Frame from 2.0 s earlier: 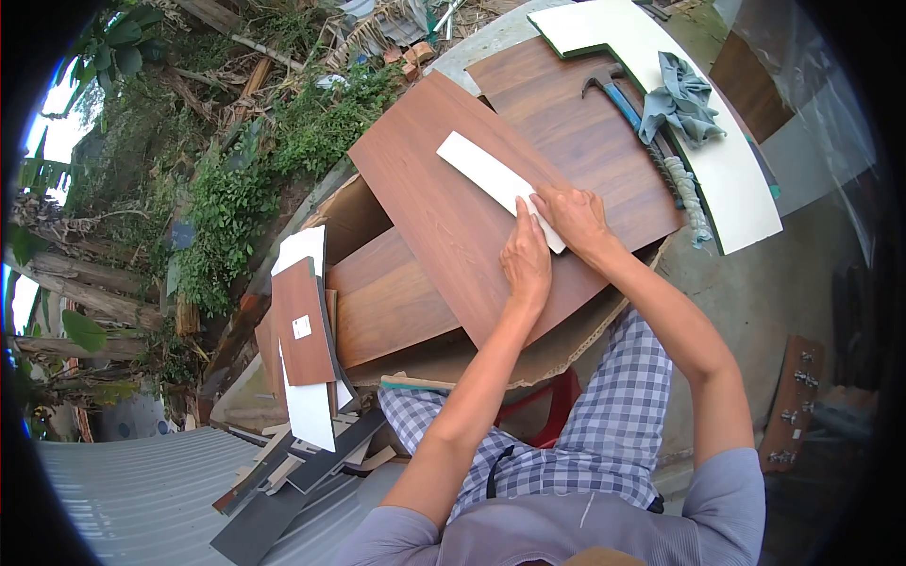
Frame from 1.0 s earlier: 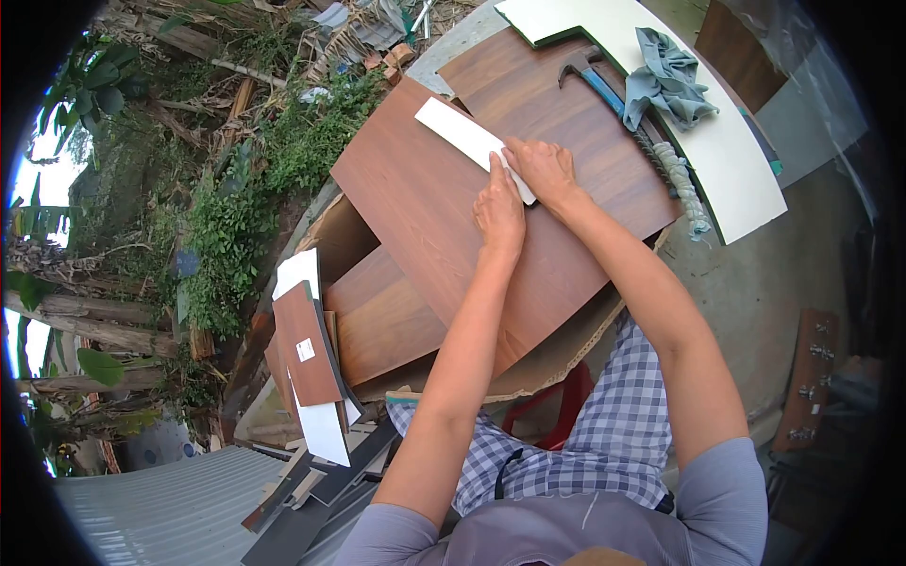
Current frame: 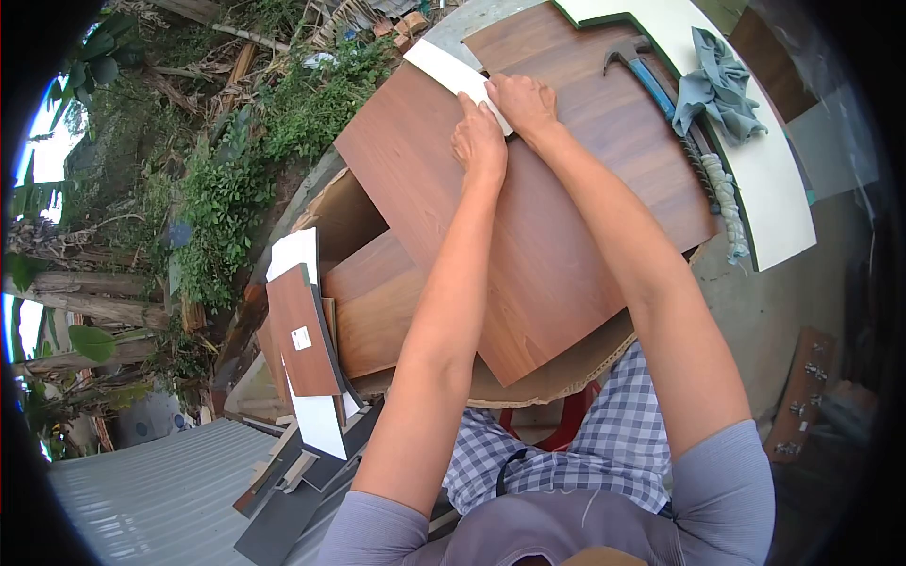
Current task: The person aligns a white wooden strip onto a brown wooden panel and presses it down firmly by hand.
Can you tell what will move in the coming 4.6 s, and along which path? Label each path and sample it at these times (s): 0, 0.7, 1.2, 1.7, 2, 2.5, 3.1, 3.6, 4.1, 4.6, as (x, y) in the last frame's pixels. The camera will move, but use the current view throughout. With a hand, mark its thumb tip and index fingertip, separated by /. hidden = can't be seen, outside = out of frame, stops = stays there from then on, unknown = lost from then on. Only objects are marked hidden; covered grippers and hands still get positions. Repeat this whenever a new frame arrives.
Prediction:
white wooden strip: (462, 82) (540, 242) (526, 213) (487, 147) (465, 121) (444, 104) (516, 249) (503, 232) (463, 171) (431, 131)
left hand: (482, 104)/(463, 97) (580, 296)/(556, 265) (560, 250)/(537, 218) (520, 177)/(496, 150) (492, 145)/(471, 123) (466, 124)/(446, 110) (552, 287)/(525, 259) (537, 270)/(514, 241) (493, 202)/(470, 177) (456, 153)/(437, 137)
right hand: (488, 87)/(499, 89) (583, 278)/(591, 259) (570, 240)/(574, 223) (524, 164)/(531, 155) (496, 133)/(504, 129) (472, 111)/(483, 111) (560, 276)/(563, 254) (545, 260)/(550, 241) (496, 190)/(508, 185) (458, 144)/(471, 140)

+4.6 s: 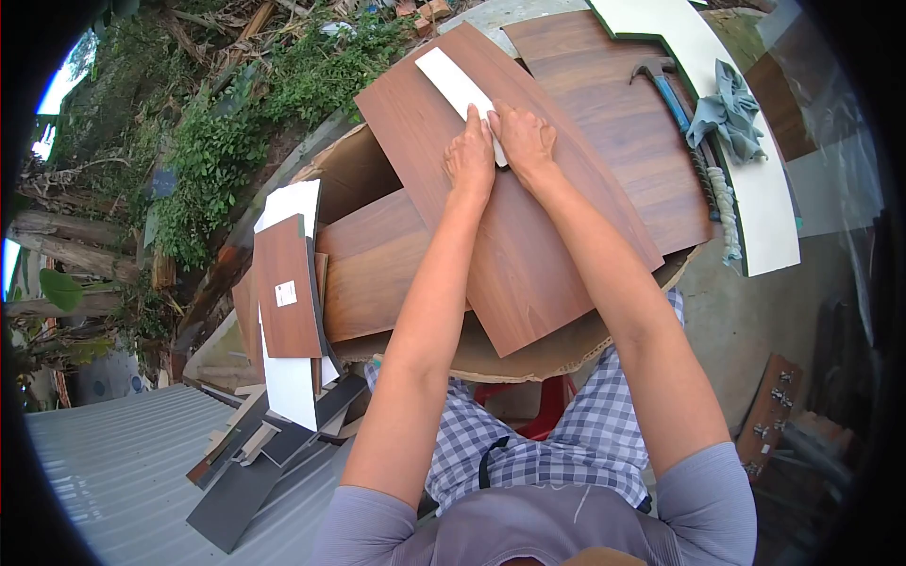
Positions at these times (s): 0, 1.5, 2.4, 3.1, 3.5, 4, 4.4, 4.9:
white wooden strip: (466, 99) (494, 222) (441, 132) (423, 104) (424, 105) (473, 245) (478, 253) (436, 200)
left hand: (487, 124)/(470, 106) (522, 268)/(504, 238) (462, 161)/(448, 143) (442, 127)/(429, 113) (440, 128)/(431, 115) (502, 288)/(488, 262) (508, 295)/(491, 268) (470, 236)/(452, 212)
right hand: (490, 116)/(502, 115) (535, 256)/(541, 238) (471, 151)/(482, 150) (450, 117)/(462, 118) (449, 117)/(462, 117) (514, 275)/(519, 252) (517, 283)/(522, 261) (475, 225)/(480, 209)

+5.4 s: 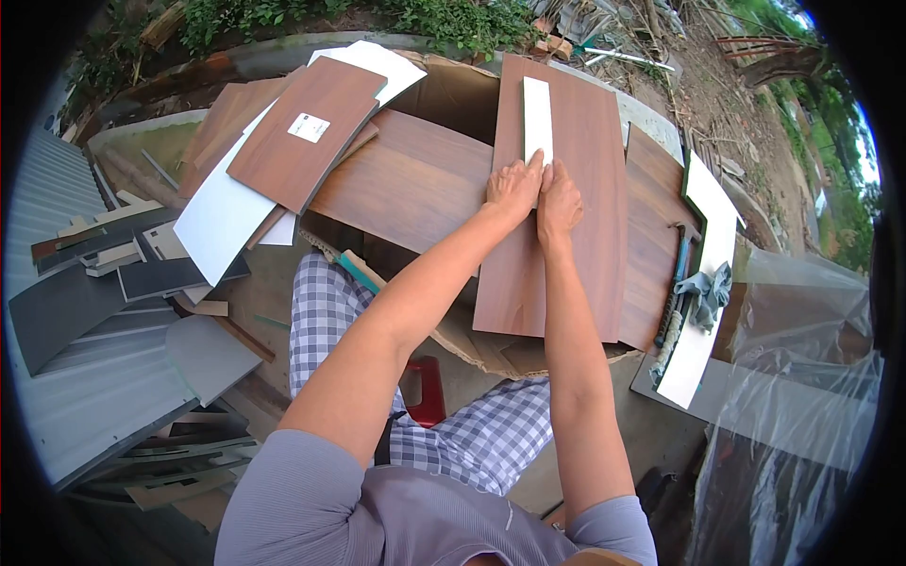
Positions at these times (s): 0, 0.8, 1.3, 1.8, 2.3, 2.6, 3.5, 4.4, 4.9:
white wooden strip: (538, 132) (541, 109) (523, 235) (509, 239) (511, 173) (513, 149) (522, 96) (542, 251) (545, 227)
left hand: (539, 170)/(535, 157) (545, 143)/(542, 125) (522, 287)/(523, 256) (503, 291)/(506, 261) (500, 222)/(506, 195) (503, 196)/(508, 175) (522, 130)/(520, 117) (537, 308)/(546, 280) (534, 270)/(541, 239)
right hand: (548, 169)/(555, 165) (554, 138)/(556, 142) (534, 281)/(544, 268) (514, 286)/(522, 261) (515, 216)/(522, 195) (518, 189)/(525, 170) (529, 126)/(535, 120) (552, 299)/(561, 285) (547, 272)/(555, 248)

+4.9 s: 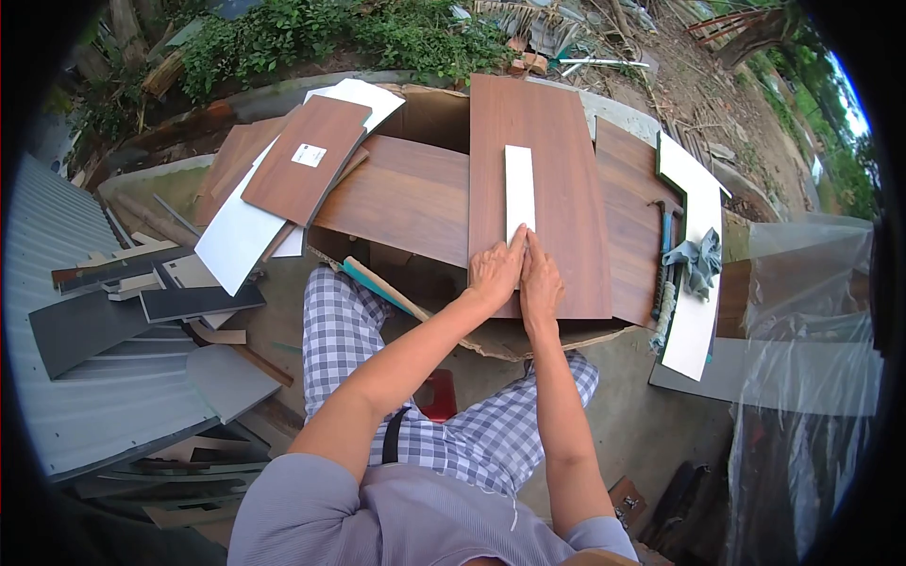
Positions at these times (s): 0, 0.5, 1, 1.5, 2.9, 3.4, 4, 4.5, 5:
white wooden strip: (520, 214) (513, 151) (513, 121) (514, 111) (546, 204) (541, 157) (539, 122) (537, 124) (564, 235)
left hand: (516, 254)/(519, 226) (514, 187)/(513, 164) (514, 151)/(512, 133) (517, 137)/(499, 121) (551, 240)/(539, 210) (546, 188)/(534, 164) (542, 148)/(532, 130) (539, 151)/(530, 133) (565, 278)/(566, 252)
right hand: (528, 254)/(532, 232) (522, 184)/(525, 171) (522, 148)/(524, 138) (524, 139)/(530, 140) (557, 242)/(563, 224) (551, 190)/(556, 176) (547, 149)/(552, 139) (550, 151)/(555, 151) (578, 275)/(584, 265)

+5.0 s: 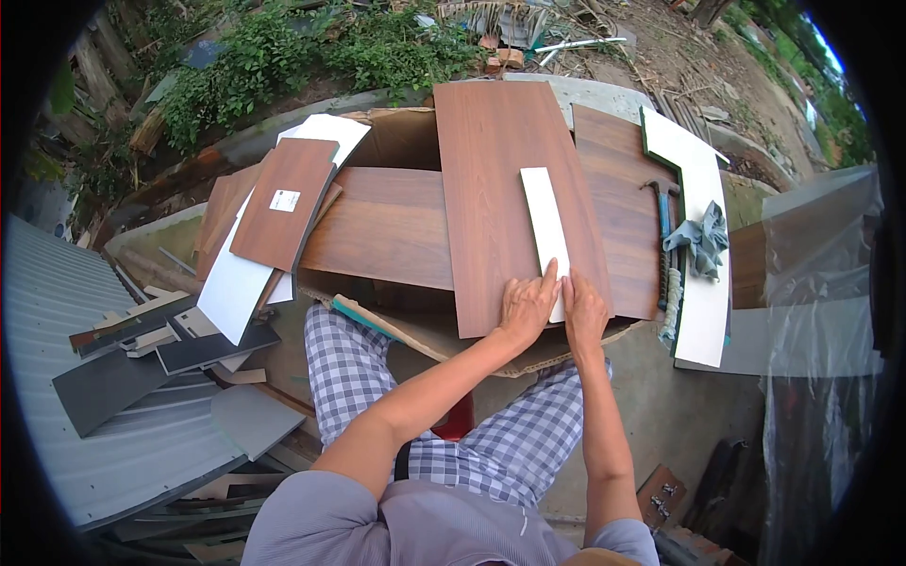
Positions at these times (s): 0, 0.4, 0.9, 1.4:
white wooden strip: (548, 241) (544, 229) (537, 177) (529, 134)
left hand: (555, 285)/(552, 258) (556, 266)/(551, 237) (548, 209)/(541, 185) (539, 161)/(533, 143)
right hand: (568, 280)/(574, 268) (566, 266)/(572, 258) (555, 209)/(560, 204) (545, 160)/(550, 157)

